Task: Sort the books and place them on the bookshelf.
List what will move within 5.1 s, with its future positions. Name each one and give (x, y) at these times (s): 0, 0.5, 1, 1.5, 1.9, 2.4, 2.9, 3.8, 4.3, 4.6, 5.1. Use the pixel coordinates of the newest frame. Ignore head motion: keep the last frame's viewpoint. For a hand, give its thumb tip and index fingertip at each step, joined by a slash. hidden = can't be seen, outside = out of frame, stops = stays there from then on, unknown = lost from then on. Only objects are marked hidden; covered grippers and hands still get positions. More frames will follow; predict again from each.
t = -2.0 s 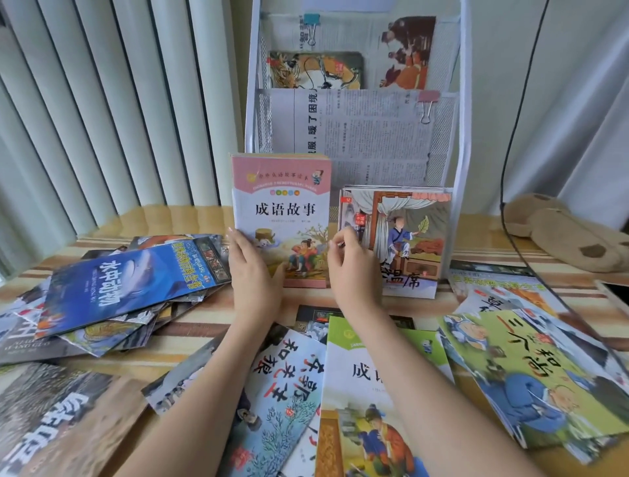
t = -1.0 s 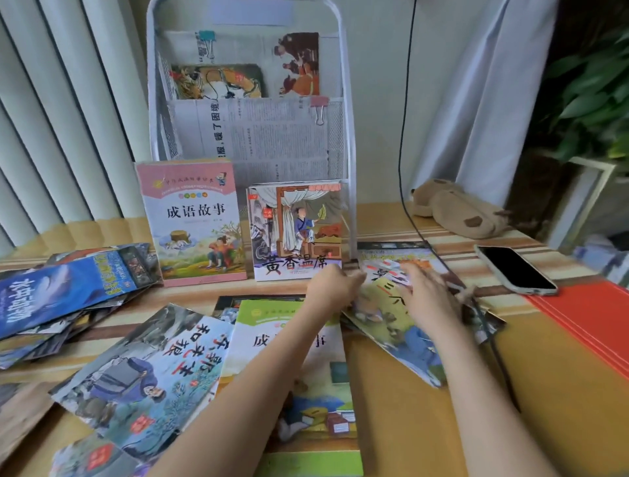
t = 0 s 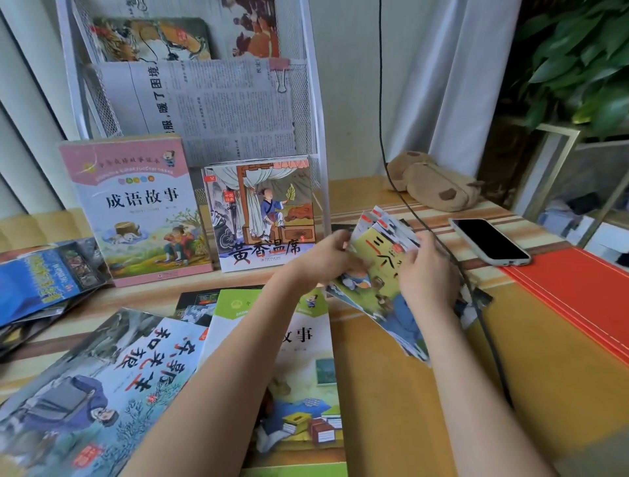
stack of picture books with yellow-green Three Monks cover: (388, 280) (345, 209) (357, 232) (346, 226) (260, 219) (265, 214) (268, 213) (256, 221) stops
lion cover animal book: (472, 300) (472, 300) (472, 300) (472, 300) (472, 300) (472, 300) (385, 258) (271, 189) (187, 161) (164, 185) outside
left hand: (372, 265)/(363, 249) (312, 210)/(306, 198) (332, 226)/(321, 199) (332, 196)/(310, 197) (246, 201)/(213, 208) (250, 226)/(206, 198) (257, 250)/(237, 187) (246, 203)/(248, 196) (149, 172)/(149, 161) (123, 241)/(127, 233) outside
right hand: (418, 244)/(417, 237) (407, 226)/(419, 242) (391, 211)/(398, 205) (363, 220)/(376, 207) (283, 239)/(307, 210) (314, 235)/(335, 202) (339, 270)/(345, 232) (268, 236)/(273, 210) (263, 206)/(270, 208) (259, 210)/(263, 202) (42, 315)/(41, 293)

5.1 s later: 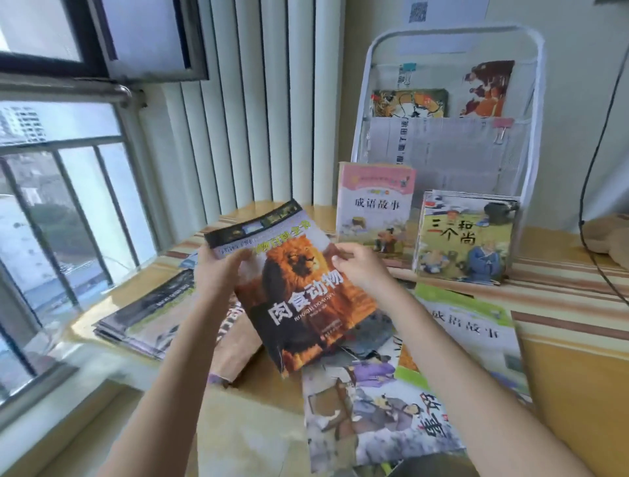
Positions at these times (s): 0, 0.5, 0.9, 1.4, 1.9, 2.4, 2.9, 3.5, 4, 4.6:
lion cover animal book: (290, 287) (200, 327) (203, 323) (203, 323) (203, 323) hidden hidden hidden hidden hidden
blue aquatic animals book: (192, 260) (192, 260) (241, 234) (245, 230) (190, 275) (184, 320) (185, 315) (198, 314) stops
stack of picture books with orange carp cover: (273, 268) (273, 268) (273, 268) (273, 268) (273, 268) (273, 268) (273, 268) (270, 240) (270, 243) (264, 245)
left hand: (258, 246)/(237, 248) (163, 293)/(149, 239) (242, 260)/(228, 247) (230, 258)/(220, 238) (277, 306)/(272, 290) (219, 289)/(211, 271) (256, 279)/(244, 278) (220, 251)/(214, 251) (240, 235)/(233, 237) (245, 250)/(238, 238)
right hand: (333, 254)/(328, 243) (236, 280)/(225, 277) (292, 271)/(288, 262) (285, 262)/(282, 253) (246, 266)/(266, 231) (224, 285)/(218, 270) (332, 266)/(329, 261) (254, 271)/(269, 238) (282, 262)/(274, 240) (305, 247)/(270, 232)

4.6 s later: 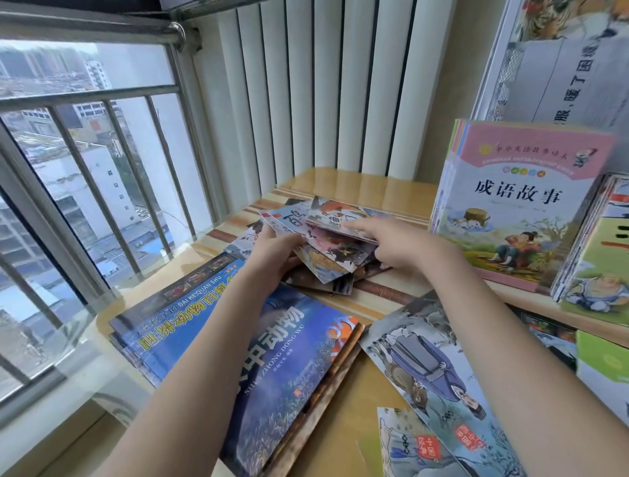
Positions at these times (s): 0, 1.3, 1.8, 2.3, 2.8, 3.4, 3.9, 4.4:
stack of picture books with orange carp cover: (329, 236) (346, 218) (349, 217) (376, 191) outside outside outside hidden
light blue picture book with robed scholar: (437, 374) (437, 374) (437, 374) (437, 374) (437, 374) (451, 301) (461, 295) hidden
left hand: (304, 241)/(296, 223) (331, 212)/(325, 209) (330, 217)/(296, 194) (341, 196)/(311, 174) (436, 323)/(435, 327) (374, 245)/(372, 249) (470, 290)/(439, 276) (488, 314)/(459, 310)
right hand: (388, 245)/(339, 219) (352, 209)/(365, 194) (384, 205)/(379, 206) (421, 190)/(419, 206) outside/(611, 323) outside (610, 314)/(606, 328) (594, 302)/(567, 296)

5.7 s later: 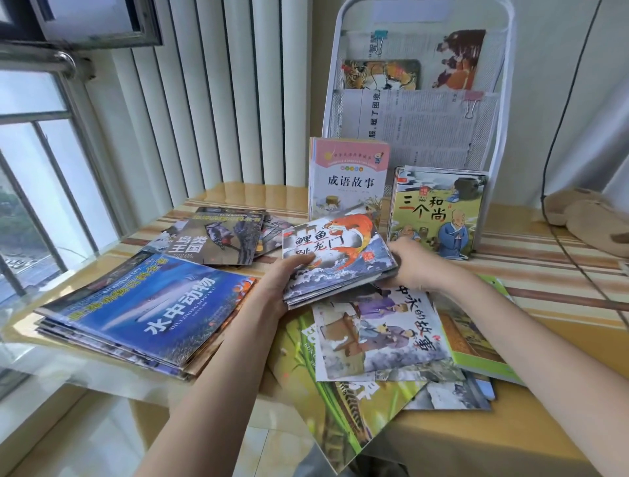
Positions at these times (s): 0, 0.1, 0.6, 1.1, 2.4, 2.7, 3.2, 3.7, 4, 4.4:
stack of picture books with orange carp cover: (336, 256) (338, 256) (346, 261) (311, 239) (301, 260) (337, 203) hidden hidden hidden hidden
picture book with purple-robed figures (Fang Zhongyong): (381, 329) (380, 328) (377, 322) (361, 278) (369, 260) (356, 268) (351, 242) (320, 234) (295, 224) (300, 226)
green insect book: (344, 398) (344, 398) (344, 398) (344, 398) (344, 398) (344, 398) (344, 398) (344, 398) (357, 359) (354, 362)
left hand: (319, 259)/(321, 264) (322, 256)/(313, 260) (329, 265)/(322, 251) (299, 250)/(291, 242) (311, 254)/(311, 263) (338, 261)/(333, 250) (349, 254)/(338, 237) (313, 237)/(312, 234) (294, 228)/(302, 230) (298, 233)/(304, 235)
right hand: (380, 278)/(370, 260) (401, 267)/(376, 250) (376, 264)/(372, 243) (375, 260)/(385, 252) (406, 239)/(405, 238) (390, 231)/(403, 209) (371, 241)/(385, 228) (400, 237)/(381, 277) (348, 289)/(370, 268) (343, 288)/(387, 260)

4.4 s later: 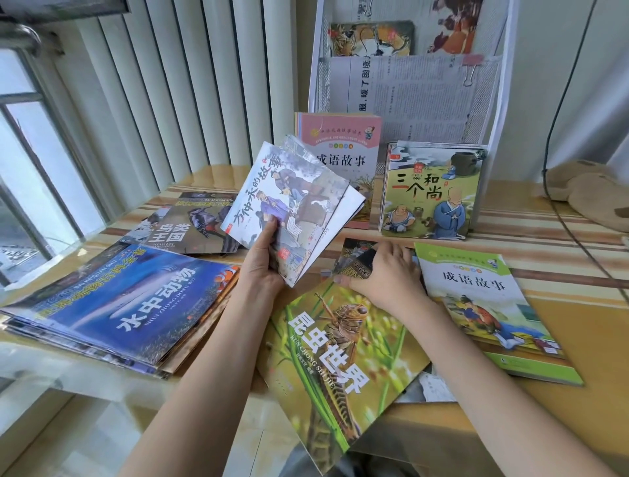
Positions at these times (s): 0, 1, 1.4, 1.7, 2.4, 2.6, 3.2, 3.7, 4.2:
picture book with purple-robed figures (Fang Zhongyong): (288, 209) (334, 240) (330, 238) (332, 215) (352, 208) (408, 174) (432, 192) stops
green insect book: (342, 354) (411, 330) stops
left hand: (284, 218)/(290, 220) (316, 245)/(318, 247) (321, 237)/(313, 227) (330, 235)/(319, 213) (337, 233)/(310, 204) (365, 208)/(353, 183) (406, 211)/(377, 177) (405, 229)/(380, 179) (402, 225)/(382, 170)
right hand: (332, 274)/(379, 243) (387, 216)/(369, 217) (394, 200)/(385, 198) (351, 220)/(365, 192) (379, 201)/(388, 192) (429, 170)/(446, 158) (439, 208)/(479, 195) (442, 209)/(473, 197) (450, 214)/(474, 201)

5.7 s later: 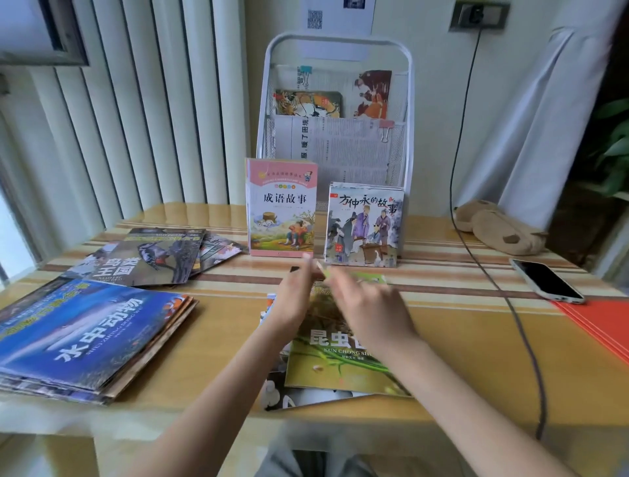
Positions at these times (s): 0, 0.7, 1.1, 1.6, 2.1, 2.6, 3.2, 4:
green idiom story book: (354, 278) (285, 195) (285, 200) (277, 207) stops
green insect book: (344, 339) (344, 339) (344, 339) (344, 339) (350, 342) (363, 341) (373, 340) (383, 334)
blue-grey picture book with wave pattern: (277, 334) (277, 334) (277, 334) (277, 334) (282, 323) (291, 319) (294, 310) (317, 306)
left hand: (312, 255)/(332, 282) (262, 219)/(253, 196) (270, 240)/(244, 208) (284, 271)/(280, 253) (295, 292)/(285, 288) (305, 302)/(277, 270) (298, 284)/(285, 264) (328, 302)/(325, 279)
right hand: (333, 273)/(334, 275) (295, 239)/(283, 203) (285, 260)/(272, 233) (327, 253)/(315, 245) (341, 276)/(341, 266) (347, 280)/(352, 270) (354, 280)/(355, 271) (373, 272)/(377, 264)

